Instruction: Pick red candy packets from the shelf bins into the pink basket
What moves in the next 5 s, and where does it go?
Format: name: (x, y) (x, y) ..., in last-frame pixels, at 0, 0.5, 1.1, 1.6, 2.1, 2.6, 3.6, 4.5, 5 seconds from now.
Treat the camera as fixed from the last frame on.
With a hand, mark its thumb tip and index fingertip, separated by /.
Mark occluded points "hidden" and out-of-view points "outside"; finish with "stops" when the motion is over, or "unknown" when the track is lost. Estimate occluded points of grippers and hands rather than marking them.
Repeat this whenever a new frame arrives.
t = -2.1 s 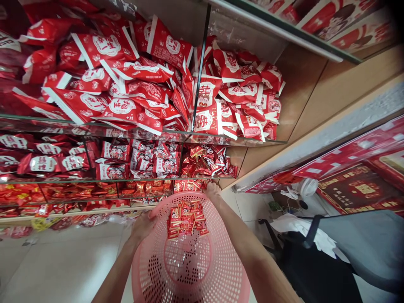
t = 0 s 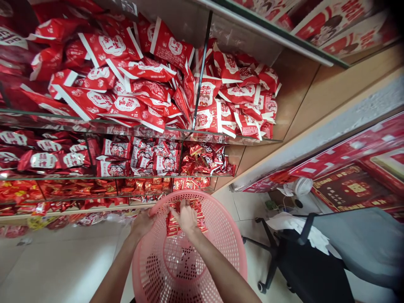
right hand: (173, 207)/(181, 204) (172, 220)/(172, 207) (168, 216)/(174, 205) (168, 212)/(175, 203) (192, 212)/(191, 202) (168, 220)/(168, 207) (186, 188)/(182, 179) (192, 204)/(187, 195) (197, 191)/(195, 185)

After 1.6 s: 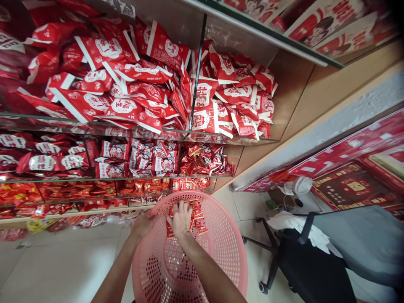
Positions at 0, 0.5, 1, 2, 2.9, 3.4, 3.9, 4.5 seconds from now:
right hand: (167, 212)/(175, 204) (192, 212)/(191, 202) (168, 221)/(168, 208) (185, 189)/(181, 179) (191, 204)/(187, 196) (196, 191)/(194, 186) (199, 183)/(196, 182) (202, 197)/(201, 202)

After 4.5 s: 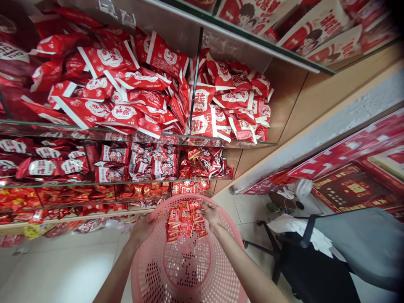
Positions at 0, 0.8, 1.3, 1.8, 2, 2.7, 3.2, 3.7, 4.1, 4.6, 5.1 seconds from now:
right hand: (202, 200)/(200, 205) (192, 210)/(194, 211) (197, 208)/(200, 207) (200, 212)/(202, 210) (202, 210)/(202, 208) (190, 199)/(187, 197) (191, 199)/(192, 196) unknown

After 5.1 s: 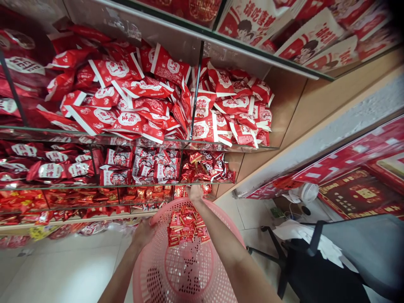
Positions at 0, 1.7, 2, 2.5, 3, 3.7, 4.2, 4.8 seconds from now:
right hand: (186, 188)/(186, 187) (199, 211)/(196, 205) (197, 209)/(196, 204) unknown

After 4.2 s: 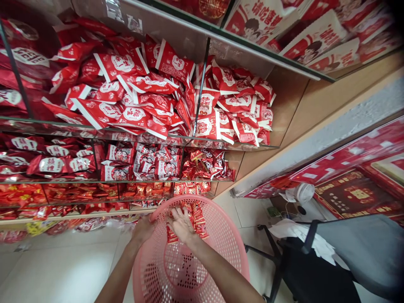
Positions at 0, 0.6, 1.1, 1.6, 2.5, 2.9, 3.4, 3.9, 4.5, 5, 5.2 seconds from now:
right hand: (168, 224)/(165, 218) (169, 217)/(170, 207) (180, 190)/(180, 187) (190, 183)/(190, 186) (186, 201)/(188, 200) (189, 202)/(186, 202) (185, 220)/(185, 213) (169, 221)/(172, 211) (175, 224)/(175, 214) (178, 216)/(177, 220) (179, 219)/(177, 221)

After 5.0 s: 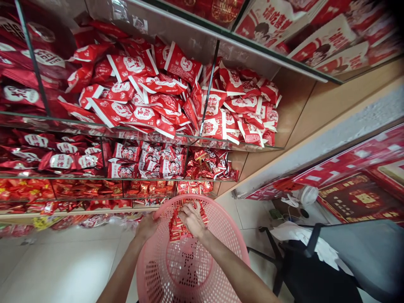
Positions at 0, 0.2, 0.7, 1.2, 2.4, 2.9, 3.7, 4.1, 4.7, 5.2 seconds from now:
pink perforated plastic basket: (193, 255) (193, 255) (193, 255) (193, 255) hidden (190, 247) (194, 249) stops
right hand: (181, 215)/(179, 219) (181, 217)/(180, 220) (178, 218)/(177, 219) (180, 224)/(177, 224) (194, 189)/(199, 186) (199, 186)/(198, 186) (179, 221)/(184, 225) (178, 215)/(180, 218) (168, 224)/(170, 223) (183, 199)/(181, 198)

